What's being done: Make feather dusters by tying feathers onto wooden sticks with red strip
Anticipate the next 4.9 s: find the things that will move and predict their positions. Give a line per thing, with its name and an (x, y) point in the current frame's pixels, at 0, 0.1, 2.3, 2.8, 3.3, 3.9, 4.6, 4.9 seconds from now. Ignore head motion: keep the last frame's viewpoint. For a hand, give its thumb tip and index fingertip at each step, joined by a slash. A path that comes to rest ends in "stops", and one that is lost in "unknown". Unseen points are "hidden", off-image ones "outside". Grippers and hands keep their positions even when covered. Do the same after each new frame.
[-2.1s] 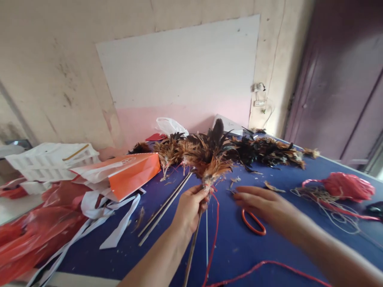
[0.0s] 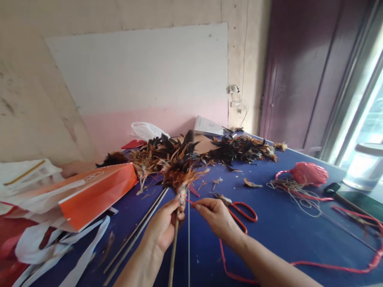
feather duster on wooden stick: (182, 183) (180, 181) hidden hidden (171, 185) (168, 181) (175, 183) (173, 182)
red plastic strip: (223, 255) (226, 247) hidden hidden (220, 205) stops
clump of dark feathers: (239, 150) (239, 150) (240, 145) (230, 155) (214, 171) (209, 179) stops
tuft of brown feathers: hidden hidden hidden hidden hidden (196, 168) (205, 167) (179, 184)
right hand: (195, 205)/(191, 211) (198, 202)/(195, 208) (241, 146)/(250, 144) unknown

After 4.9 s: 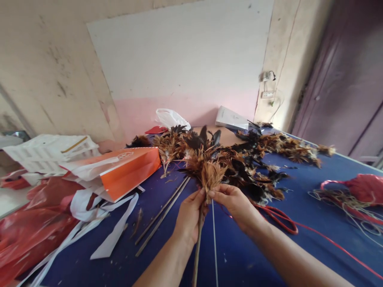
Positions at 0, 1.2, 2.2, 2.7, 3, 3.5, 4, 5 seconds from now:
red plastic strip: (266, 209) (266, 209) (266, 209) (266, 209) (266, 209) (266, 209) (266, 209) (273, 215)
left hand: (208, 189)/(209, 192) (208, 191)/(210, 193) (205, 191)/(210, 206) (209, 192)/(210, 201) (209, 194)/(214, 201) (214, 193)/(219, 198) (215, 193)/(218, 198) (205, 187)/(208, 195)

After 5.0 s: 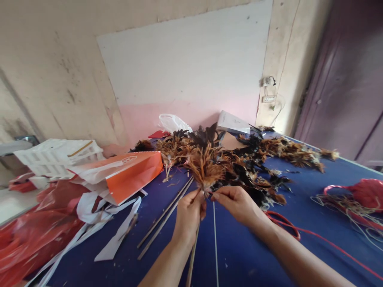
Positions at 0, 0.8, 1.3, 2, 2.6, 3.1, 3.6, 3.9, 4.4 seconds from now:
feather duster on wooden stick: (205, 175) (249, 277) (196, 191) (225, 190) (218, 190) (216, 178) (203, 177) (200, 180) (196, 180)
red plastic strip: (272, 219) (208, 247) outside hidden hidden (222, 207) (259, 260) (263, 222) (263, 222)
left hand: (206, 191)/(209, 199) (190, 284)/(207, 259) (159, 243)/(175, 249) (205, 222)/(214, 222) (216, 224)/(215, 223) (213, 204)/(214, 198) (206, 195)/(206, 194) (204, 199)/(203, 197) (201, 197)/(200, 194)
right hand: (214, 195)/(213, 203) (210, 229)/(212, 230) (200, 245)/(201, 255) (205, 235)/(199, 245) (223, 232)/(213, 240) (224, 217)/(213, 217) (219, 204)/(219, 214) (233, 170)/(232, 173) (233, 169)/(234, 171)

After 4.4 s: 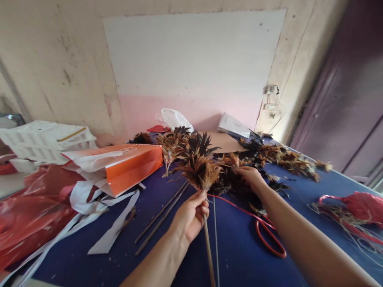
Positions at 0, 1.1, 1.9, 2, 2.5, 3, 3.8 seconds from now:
feather duster on wooden stick: (201, 177) (208, 178) (210, 177) stops
tuft of brown feathers: (234, 162) (210, 178) (214, 178) (213, 178) (211, 178) stops
left hand: (205, 195)/(204, 192) (212, 197)/(213, 196) (211, 195)/(212, 201) (214, 196)/(215, 200) (216, 197)/(218, 200) (219, 199)/(220, 203) (214, 194)/(214, 201)
right hand: (236, 170)/(236, 172) (207, 192)/(210, 199) (210, 192)/(211, 198) (210, 193)/(211, 201) (212, 195)/(211, 195) (214, 196)/(212, 192) (215, 193)/(214, 191)

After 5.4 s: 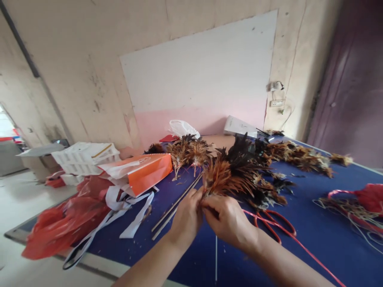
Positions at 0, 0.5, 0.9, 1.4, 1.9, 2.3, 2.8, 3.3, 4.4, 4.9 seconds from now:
feather duster on wooden stick: (221, 177) (236, 248) (217, 244) (211, 185) (216, 180) (204, 179) (192, 177) (207, 172) (190, 171) (185, 170)
red plastic strip: (263, 219) (206, 226) (206, 223) (207, 220) (283, 255) (275, 249) (274, 240) (275, 235) (218, 200) (230, 210)
left hand: (206, 199)/(211, 191) (190, 244)/(202, 234) (163, 259)/(181, 252) (196, 210)/(197, 222) (199, 214)/(203, 227) (207, 213)/(209, 212) (207, 203)/(205, 201) (211, 194)/(213, 192) (195, 189)/(196, 187) (193, 186)/(193, 185)

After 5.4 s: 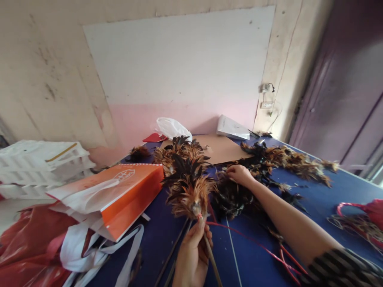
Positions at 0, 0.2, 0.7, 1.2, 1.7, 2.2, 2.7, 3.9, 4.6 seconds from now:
feather duster on wooden stick: (191, 195) (196, 200) (212, 204) (214, 204) (217, 202) (221, 203) (229, 209) (257, 210) (282, 263)
red plastic strip: (239, 233) (239, 233) (239, 233) (239, 233) (239, 233) (239, 233) (239, 233) (300, 273) outside
small pale feather tuft: (224, 173) (237, 193) (263, 245) hidden hidden hidden hidden hidden hidden
tuft of orange-brown feathers: hidden hidden hidden (259, 209) (229, 209) (231, 212) (231, 213) hidden hidden
left hand: (205, 223)/(206, 220) (209, 226)/(209, 224) (216, 232)/(218, 229) (221, 232)/(221, 233) (226, 236)/(227, 234) (229, 238)/(231, 237) (235, 242)/(236, 244) (242, 258)/(247, 241) outside
right hand: (230, 174)/(228, 174) (240, 185)/(236, 185) (268, 221)/(256, 214) (271, 229)/(269, 233) (231, 239)/(225, 241) (233, 242)/(235, 243) (233, 237)/(236, 235) (252, 271)/(253, 280) outside

